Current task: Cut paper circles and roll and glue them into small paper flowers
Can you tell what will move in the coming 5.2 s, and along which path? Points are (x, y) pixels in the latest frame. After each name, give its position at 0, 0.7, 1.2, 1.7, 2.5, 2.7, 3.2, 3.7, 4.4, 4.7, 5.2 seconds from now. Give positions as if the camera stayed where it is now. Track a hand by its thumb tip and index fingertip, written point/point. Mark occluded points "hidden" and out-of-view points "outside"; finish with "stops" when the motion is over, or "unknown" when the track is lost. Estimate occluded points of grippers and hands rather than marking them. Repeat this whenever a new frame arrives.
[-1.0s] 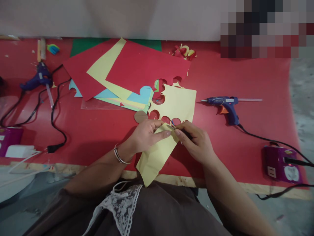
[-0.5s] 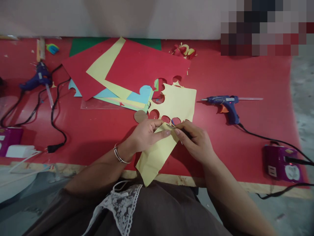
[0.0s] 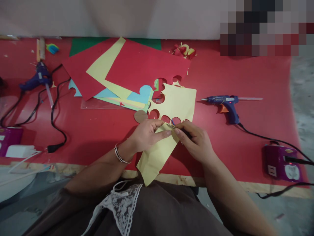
long yellow paper sheet: (156, 156) (156, 156) (156, 156) (140, 143) (117, 124) stops
small metal snips: (174, 127) (173, 127) (173, 127) (190, 116) (187, 120) (186, 120) (185, 120) (183, 119) stops
thin yellow paper strip: hidden hidden hidden hidden (148, 104) (149, 103) (149, 104) (164, 126) (172, 126) (172, 129) (177, 128)
right hand: (174, 130)/(173, 133) (174, 130)/(172, 133) (174, 129)/(173, 133) (190, 118)/(186, 121) (181, 122)/(185, 123) (181, 123)/(185, 123) (180, 122)/(185, 123) (181, 125)/(187, 123) (174, 135)/(170, 133) (174, 135)/(170, 134) (179, 128)/(179, 130)

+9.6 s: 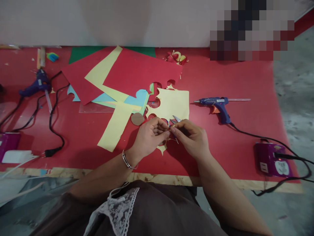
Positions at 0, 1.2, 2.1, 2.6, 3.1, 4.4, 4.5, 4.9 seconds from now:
thin yellow paper strip: (170, 128) (172, 128) (145, 108) (154, 114) (156, 117) (164, 130) (163, 131) (162, 135)
thin blue stick: (176, 138) (176, 138) (176, 138) (176, 138) (171, 134) (177, 138) (176, 140) (178, 144)
left hand: (172, 134)/(166, 130) (173, 133)/(168, 129) (150, 112)/(145, 107) (157, 116)/(153, 112) (160, 120)/(156, 115) (167, 124)/(164, 130) (164, 120)/(162, 133) (170, 127)/(160, 133)
right hand: (171, 128)/(173, 132) (173, 127)/(175, 132) (175, 126)/(174, 129) (174, 129)/(177, 131) (182, 137)/(184, 138) (182, 133)/(181, 134) (181, 134)/(181, 136) (179, 135)/(180, 137)

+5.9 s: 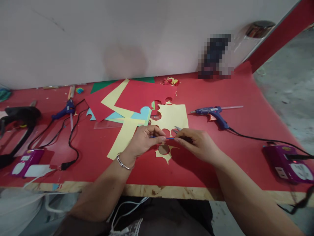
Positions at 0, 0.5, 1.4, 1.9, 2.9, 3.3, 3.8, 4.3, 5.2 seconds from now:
thin yellow paper strip: (163, 140) (164, 140) (161, 138) (160, 135) (161, 131) (161, 130) (151, 122) (156, 127) (171, 134)
thin blue stick: (174, 138) (173, 137) (174, 136) (176, 134) (177, 131) (176, 130) (173, 127) (173, 138) (172, 146)
left hand: (169, 139)/(165, 137) (167, 137)/(165, 133) (165, 135)/(161, 132) (164, 135)/(160, 131) (165, 134)/(161, 124) (166, 135)/(157, 123) (155, 123)/(150, 121) (157, 126)/(153, 124) (171, 139)/(169, 132)
right hand: (175, 138)/(176, 142) (176, 137)/(177, 141) (176, 135)/(179, 138) (177, 131)/(185, 139) (178, 130)/(185, 136) (178, 129)/(186, 137) (181, 127)/(187, 135) (177, 139)/(185, 145) (174, 138)/(173, 140)

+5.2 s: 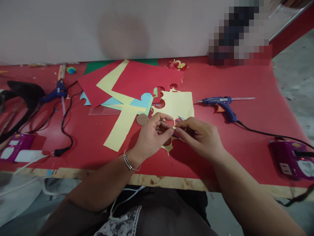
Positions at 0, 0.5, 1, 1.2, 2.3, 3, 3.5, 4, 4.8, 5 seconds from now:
small red and yellow paper petal: hidden hidden hidden hidden (157, 127) (167, 122) (170, 123) (170, 124) (170, 124) (173, 128)
left hand: (174, 130)/(172, 121) (174, 130)/(173, 121) (175, 126)/(171, 122) (175, 126)/(172, 125) (157, 125)/(157, 124) (165, 121)/(165, 119) (167, 123)/(170, 119) (167, 122)/(172, 120) (166, 122)/(171, 123) (168, 127)/(174, 126)

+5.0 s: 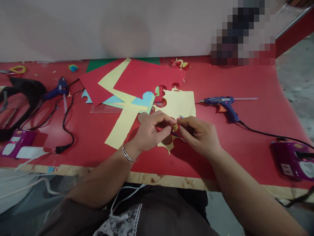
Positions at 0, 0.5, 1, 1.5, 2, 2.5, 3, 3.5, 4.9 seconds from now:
small red and yellow paper petal: (175, 127) (175, 128) (174, 129) (171, 132) (168, 138) (170, 136) (174, 127) stops
left hand: (170, 126)/(176, 125) (174, 126)/(173, 125) (171, 129)/(174, 127) (168, 128)/(174, 117) (167, 134)/(174, 120) (171, 124)/(170, 118) (171, 128)/(172, 129) (170, 128)/(173, 128) (176, 132)/(172, 128)
right hand: (178, 126)/(176, 127) (178, 128)/(175, 130) (178, 129)/(175, 131) (176, 131)/(174, 135) (174, 136)/(166, 132) (176, 136)/(171, 133) (178, 129)/(178, 126) stops

